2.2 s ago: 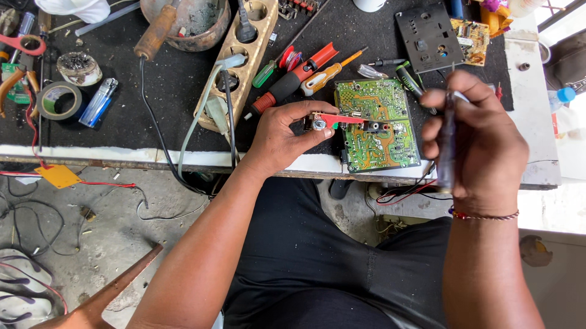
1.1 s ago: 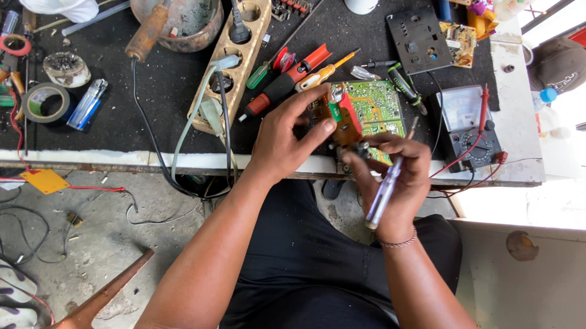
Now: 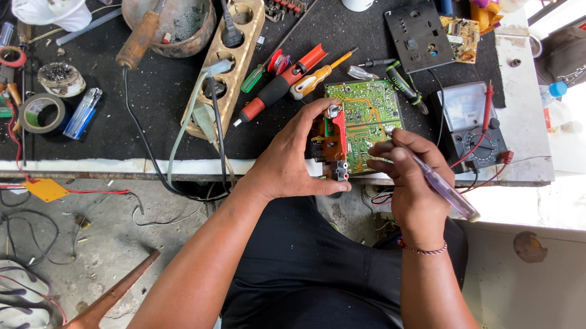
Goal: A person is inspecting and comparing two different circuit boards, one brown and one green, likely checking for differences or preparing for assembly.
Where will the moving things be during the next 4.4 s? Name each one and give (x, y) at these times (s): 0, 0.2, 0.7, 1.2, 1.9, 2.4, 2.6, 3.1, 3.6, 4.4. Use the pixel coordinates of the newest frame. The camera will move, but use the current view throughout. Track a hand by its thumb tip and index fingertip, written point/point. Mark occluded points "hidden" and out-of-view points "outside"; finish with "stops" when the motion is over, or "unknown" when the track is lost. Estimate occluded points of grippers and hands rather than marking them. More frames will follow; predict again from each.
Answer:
translucent purple tester screwdriver: (432, 178) (417, 165) (415, 132) (418, 123) (410, 68) (398, 68) (407, 76) (411, 132) (407, 136) (418, 136)
right hand: (397, 154)/(396, 135) (375, 144)/(370, 126) (367, 118)/(365, 112) (362, 115)/(362, 117) (360, 104)/(360, 114) (354, 108)/(347, 121) (354, 114)/(353, 123) (352, 131)/(350, 123) (365, 130)/(357, 123) (364, 136)/(364, 135)

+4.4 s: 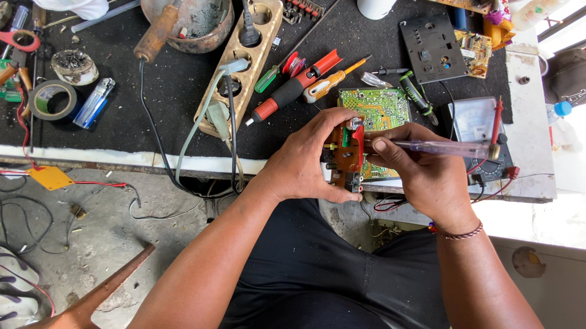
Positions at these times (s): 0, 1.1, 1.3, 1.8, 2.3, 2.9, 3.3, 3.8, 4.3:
translucent purple tester screwdriver: (432, 147) (417, 162) (434, 139) (428, 137) (428, 141) (425, 163) (425, 167) (430, 155) (406, 190)
left hand: (354, 199)/(354, 113) (355, 199)/(355, 114) (356, 198)/(357, 112) (356, 200)/(356, 111) (356, 200)/(359, 114) (357, 197)/(356, 109) (356, 199)/(358, 114) (356, 200)/(366, 117) (353, 198)/(361, 115)
right hand: (378, 144)/(377, 143) (367, 152)/(367, 141) (378, 141)/(374, 142) (379, 139)/(369, 138) (380, 143)/(367, 142) (377, 150)/(374, 142) (381, 149)/(379, 151) (375, 147)/(375, 151) (362, 158)/(364, 153)

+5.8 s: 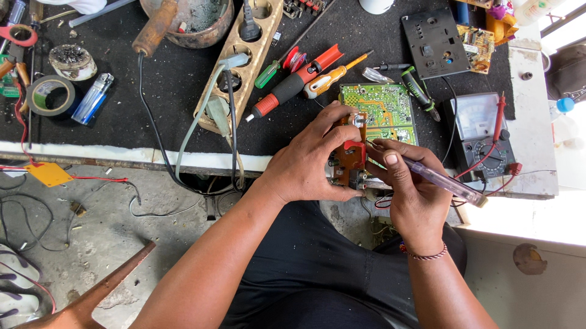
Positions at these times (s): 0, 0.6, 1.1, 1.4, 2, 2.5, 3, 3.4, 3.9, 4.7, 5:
translucent purple tester screwdriver: (430, 175) (432, 168) (437, 139) (430, 118) (434, 131) (433, 123) (435, 138) (437, 163) (430, 171) (431, 178) (434, 181)
right hand: (392, 156)/(386, 147) (389, 155)/(384, 151) (381, 144)/(383, 150) (380, 138)/(380, 146) (386, 140)/(384, 145) (381, 137)/(378, 145) (382, 145)/(380, 147) (399, 151)/(396, 150) (395, 156)/(391, 154) (396, 163)/(393, 162) (396, 166)/(394, 165)

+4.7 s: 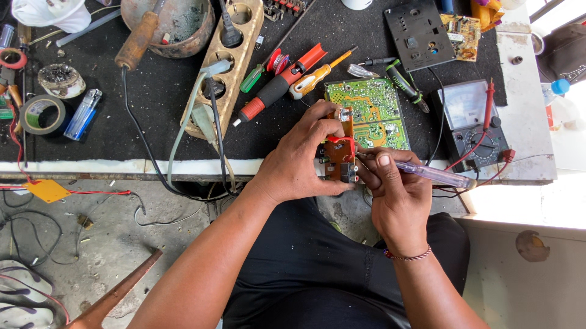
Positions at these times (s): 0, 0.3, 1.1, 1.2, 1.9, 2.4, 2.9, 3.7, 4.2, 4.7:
translucent purple tester screwdriver: (419, 171) (421, 173) (416, 181) (415, 182) (407, 198) (412, 183) (416, 187) (415, 196) (405, 203) (410, 199)
right hand: (384, 158)/(381, 157) (383, 160)/(382, 160) (373, 164)/(371, 164) (370, 163)/(368, 162) (362, 166)/(361, 160) (379, 165)/(377, 164) (384, 168)/(384, 168) (371, 167)/(375, 161) (366, 169)/(369, 160) (371, 167)/(372, 157)

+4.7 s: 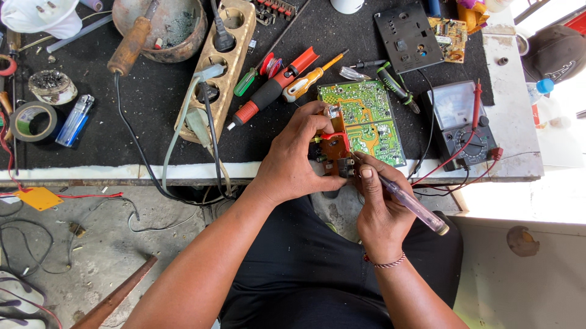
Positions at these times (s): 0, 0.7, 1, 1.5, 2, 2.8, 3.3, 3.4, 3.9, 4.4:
translucent purple tester screwdriver: (403, 198) (403, 196) (405, 192) (409, 184) (402, 172) (406, 184) (401, 185) (398, 188) (394, 191) (407, 185)
left hand: (345, 176)/(331, 131) (345, 175)/(333, 132) (344, 176)/(335, 132) (344, 178)/(337, 133) (345, 178)/(333, 132) (345, 176)/(332, 130) (350, 174)/(342, 125) (347, 173)/(351, 124) (350, 176)/(357, 143) (348, 178)/(353, 144)
right hand: (364, 167)/(366, 158) (360, 165)/(362, 157) (360, 161)/(361, 156) (364, 162)/(368, 156) (355, 158)/(361, 154) (367, 161)/(369, 154) (360, 164)/(364, 157) (355, 165)/(359, 158) (354, 167)/(356, 161) (373, 163)/(375, 157)

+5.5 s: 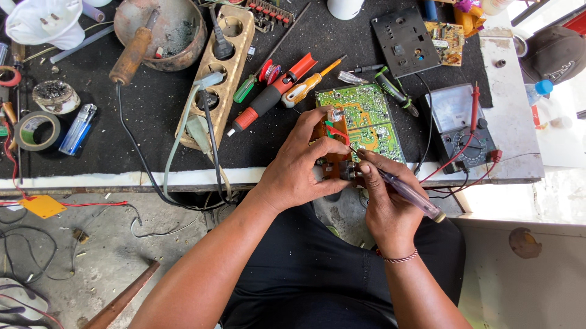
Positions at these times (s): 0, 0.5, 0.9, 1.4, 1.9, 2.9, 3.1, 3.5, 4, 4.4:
translucent purple tester screwdriver: (402, 188) (395, 188) (406, 172) (385, 151) (400, 180) (399, 197) (400, 197) (394, 190) (390, 190) (393, 183)
right hand: (360, 164)/(367, 157) (362, 164)/(367, 155) (359, 156)/(364, 148) (352, 150)/(347, 144) (363, 162)/(364, 154) (380, 178)/(376, 169) (384, 178)/(379, 168) (380, 172)/(375, 163) (369, 169)/(370, 158) (372, 162)/(369, 152)

